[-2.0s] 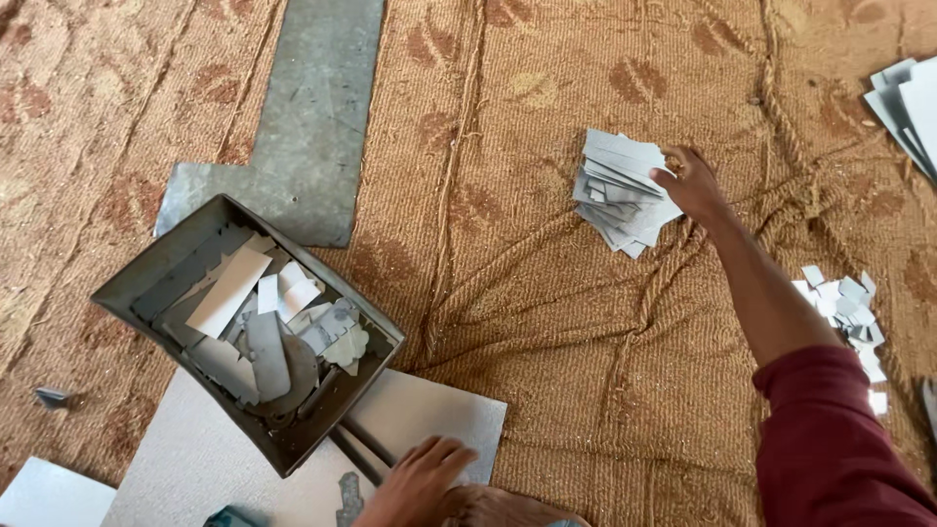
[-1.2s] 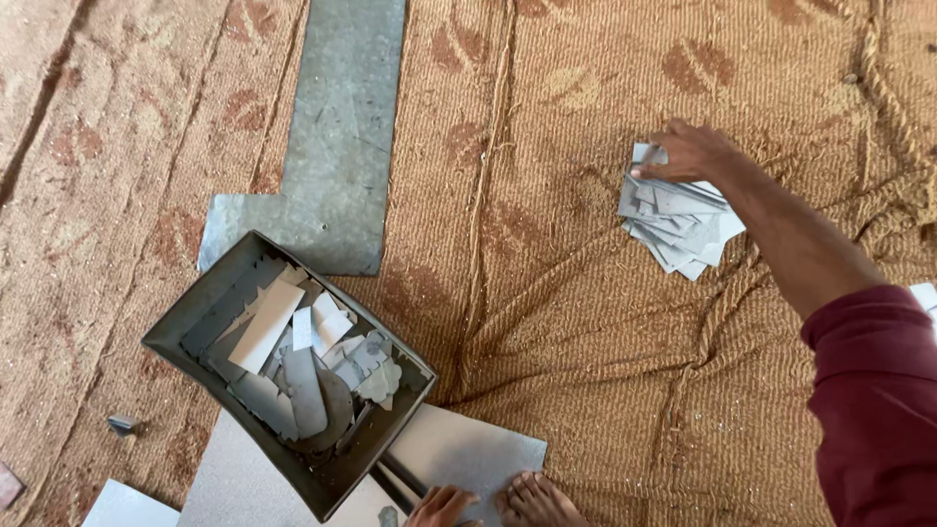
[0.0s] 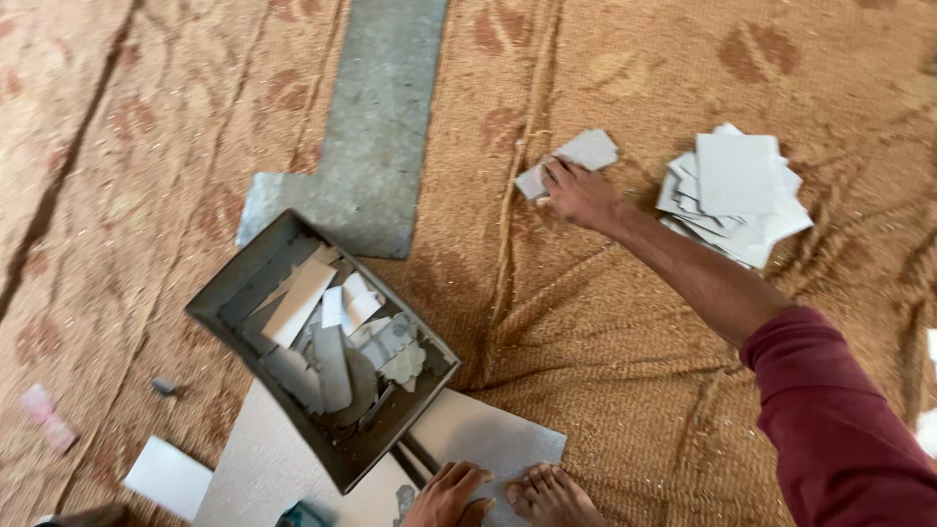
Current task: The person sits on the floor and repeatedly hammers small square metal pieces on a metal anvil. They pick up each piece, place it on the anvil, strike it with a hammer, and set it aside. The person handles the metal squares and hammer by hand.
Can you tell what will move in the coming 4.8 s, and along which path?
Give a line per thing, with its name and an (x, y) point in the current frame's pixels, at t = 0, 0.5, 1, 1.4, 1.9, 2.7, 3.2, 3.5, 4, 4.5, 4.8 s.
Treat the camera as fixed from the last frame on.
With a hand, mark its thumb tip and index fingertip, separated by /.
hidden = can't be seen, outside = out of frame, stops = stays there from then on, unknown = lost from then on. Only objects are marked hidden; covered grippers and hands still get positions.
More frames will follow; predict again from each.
stack of square metal pieces: (735, 195) (735, 195) (756, 198) (733, 210) (665, 270) outside outside outside outside outside outside
left hand: (490, 499)/(485, 481) (512, 445)/(511, 432) (591, 344)/(590, 329) (494, 392)/(498, 373) outside outside outside outside outside outside outside
right hand: (556, 206)/(535, 169) (757, 175)/(788, 205) (740, 196)/(782, 214) (752, 210)/(765, 232) (713, 267)/(711, 264) (233, 514)/(255, 487) outside/(271, 523) outside outside outside outside/(322, 524)

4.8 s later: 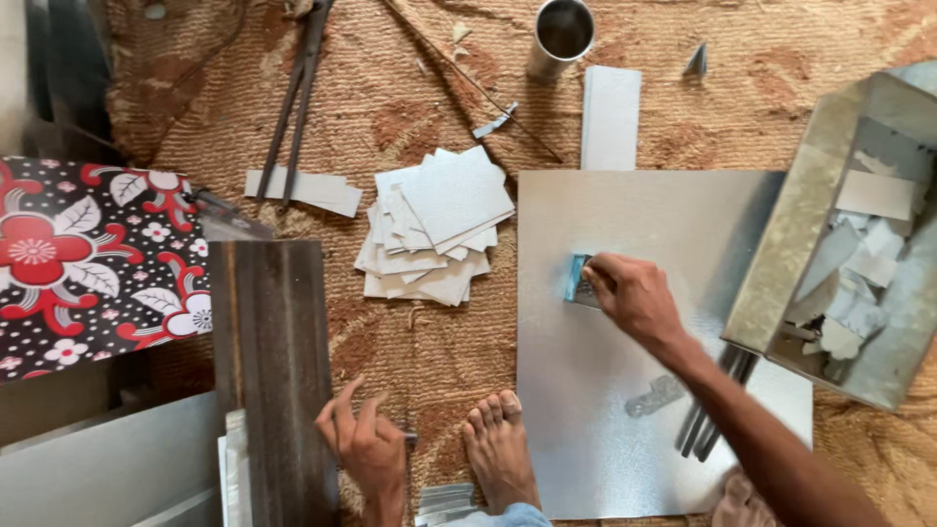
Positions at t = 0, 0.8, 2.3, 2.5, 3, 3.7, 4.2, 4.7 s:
square metal piece: hidden (460, 192) (460, 192) (463, 191) (381, 186) (335, 339) (364, 327) (331, 331)
left hand: (375, 413)/(389, 391) (549, 319)/(565, 315) (344, 386)/(357, 382) (299, 364)/(292, 359) (277, 309)/(254, 320) (329, 376)/(354, 375) (362, 360)/(389, 374) (341, 392)/(305, 343)
right hand: (588, 279)/(586, 271) (643, 286)/(619, 269) (493, 206)/(511, 158) (507, 187)/(521, 169) (452, 193)/(451, 190) (403, 335)/(396, 319) (464, 263)/(424, 247) (436, 249)/(401, 224)

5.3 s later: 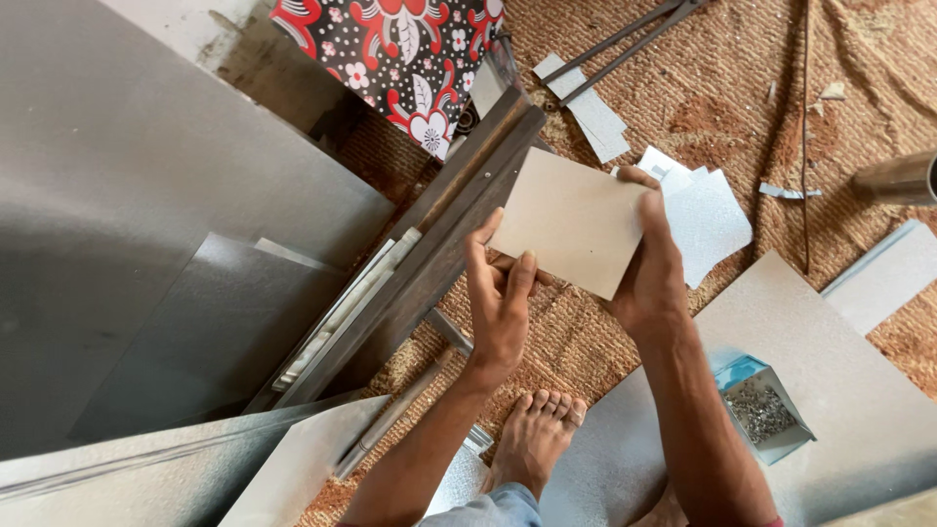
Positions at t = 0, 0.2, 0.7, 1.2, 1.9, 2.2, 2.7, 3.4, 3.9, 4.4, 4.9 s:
wooden-handled hammer: (407, 392) (407, 392) (407, 392) (417, 393) (422, 235) (412, 219) (426, 217) (423, 234) (405, 225) (458, 330) (474, 359)
square metal piece: (574, 221) (563, 220) (568, 131) (512, 136) (513, 140) (512, 139) (511, 139) (505, 137) (504, 138) (504, 141) (775, 100)
left hand: (529, 251)/(502, 213) (520, 253)/(490, 210) (460, 355)/(452, 343) (407, 421)/(390, 412) (425, 305)/(401, 304) (415, 261)/(384, 260) (422, 264)/(392, 256) (447, 271)/(434, 286) (420, 289)/(418, 314) (464, 370)/(465, 394) (479, 367)/(489, 381)
right hand: (648, 200)/(624, 178) (595, 200)/(595, 188) (575, 132)/(578, 136) (525, 135)/(533, 149) (521, 136)/(531, 123) (518, 138)/(528, 130) (520, 138)/(531, 130) (514, 135)/(518, 128) (510, 135)/(520, 121) (514, 141)/(518, 130) (823, 97)/(867, 109)

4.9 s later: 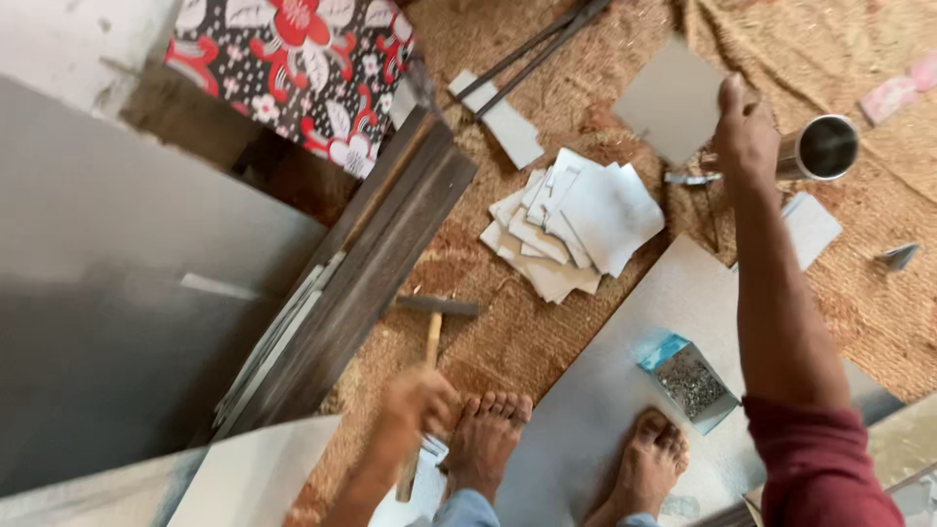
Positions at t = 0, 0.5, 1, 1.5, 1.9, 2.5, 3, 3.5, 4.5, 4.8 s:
wooden-handled hammer: (426, 373) (413, 394) (413, 394) (413, 394) (413, 394) (413, 394) (413, 394) (413, 394) (356, 321) (330, 261)
square metal piece: (675, 101) (676, 129) stops
square metal piece: (615, 217) (601, 211) (623, 214) (518, 185) (448, 228) (464, 237) (463, 233) (452, 228) (435, 165) (440, 166)
left hand: (433, 381)/(444, 394) (446, 328)/(450, 326) (408, 206)/(398, 205) (399, 245)/(402, 233) (405, 267)/(398, 241) (413, 300)/(394, 244) (423, 291)/(400, 244) (399, 287)/(376, 236) (359, 372)/(352, 376) (340, 307)/(320, 302)
right hand: (717, 94)/(759, 101) (592, 262)/(639, 168) (664, 192)/(667, 181) (586, 197)/(601, 185) (530, 244)/(523, 181) (562, 207)/(536, 181) (518, 196)/(521, 173) (483, 218)/(481, 234) (440, 164)/(476, 178) (436, 164)/(476, 159)

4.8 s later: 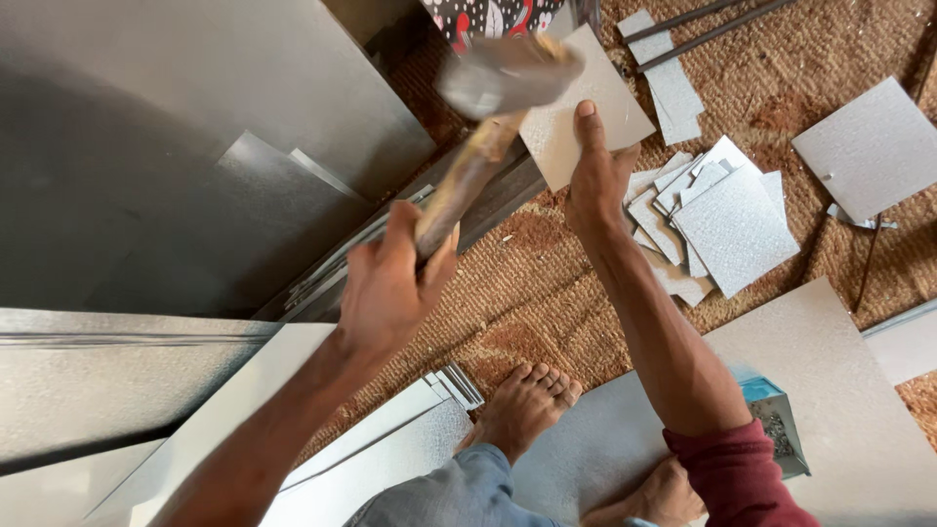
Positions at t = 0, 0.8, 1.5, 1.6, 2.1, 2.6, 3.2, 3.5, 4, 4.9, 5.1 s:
wooden-handled hammer: (461, 179) (462, 171) (468, 175) (297, 162) (149, 358) (464, 330) (481, 341) stops
square metal piece: (581, 110) (574, 105) (569, 106) (567, 109) (563, 109) (663, 119) (866, 154) stops
square metal piece: (738, 230) (738, 230) (738, 230) (738, 230) (738, 230) (738, 230) (738, 230) (727, 223) (773, 194) (640, 164) (621, 167)
left hand: (449, 230)/(427, 218) (440, 231)/(418, 229) (451, 249)/(442, 261) (398, 266)/(420, 262) (367, 283)/(387, 286) (464, 348)/(445, 351) (547, 382)/(543, 395) (519, 271)/(529, 261) (527, 174)/(537, 164) (553, 195)/(560, 188) (551, 194)/(553, 183)
right hand: (581, 106)/(616, 114) (582, 106)/(608, 100) (576, 107)/(574, 119) (574, 109)/(583, 114) (575, 108)/(604, 109) (693, 124)/(699, 126) (723, 261)/(816, 183) (698, 289)/(801, 203) (743, 269)/(852, 190) (632, 261)/(701, 181) (612, 269)/(701, 157)

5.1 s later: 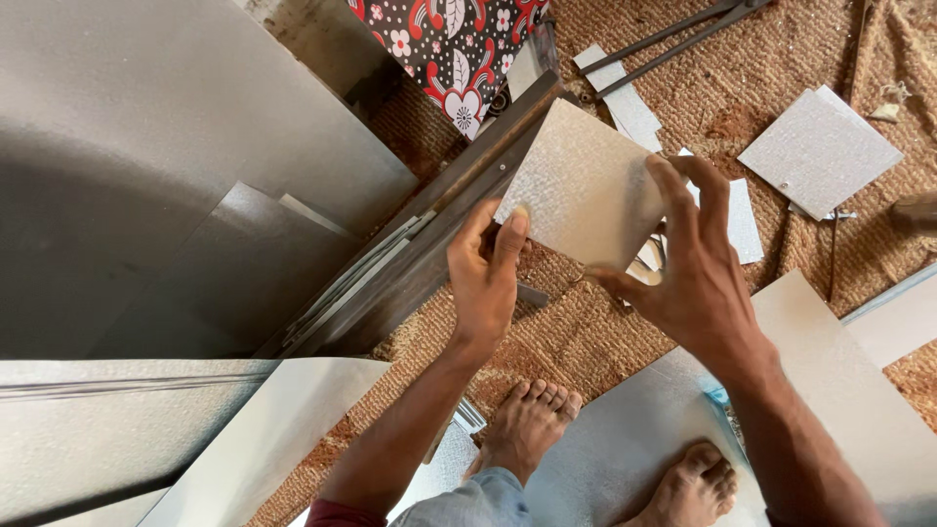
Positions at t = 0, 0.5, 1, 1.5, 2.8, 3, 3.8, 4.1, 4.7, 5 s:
wooden-handled hammer: (468, 373) (468, 373) (468, 373) (468, 373) (430, 221) (437, 211) (428, 197) (444, 216) (439, 230) (168, 350)
square metal piece: (583, 186) (594, 218) (598, 214) (574, 206) (542, 139) (531, 138) stops
left hand: (523, 216)/(526, 206) (537, 239)/(520, 207) (534, 265)/(514, 214) (523, 249)/(493, 197) (423, 283)/(408, 278) (444, 261)/(419, 253) (435, 257)/(412, 242) (441, 255)/(439, 275) (442, 260)/(442, 256) (346, 321)/(374, 321)
right hand: (590, 281)/(654, 170) (692, 183)/(653, 168) (731, 179)/(654, 164) (589, 196)/(594, 146) (551, 137)/(570, 97) (546, 131)/(564, 97) (547, 132)/(562, 101) (549, 131)/(570, 102) (546, 138)/(561, 102) (542, 137)/(557, 104)

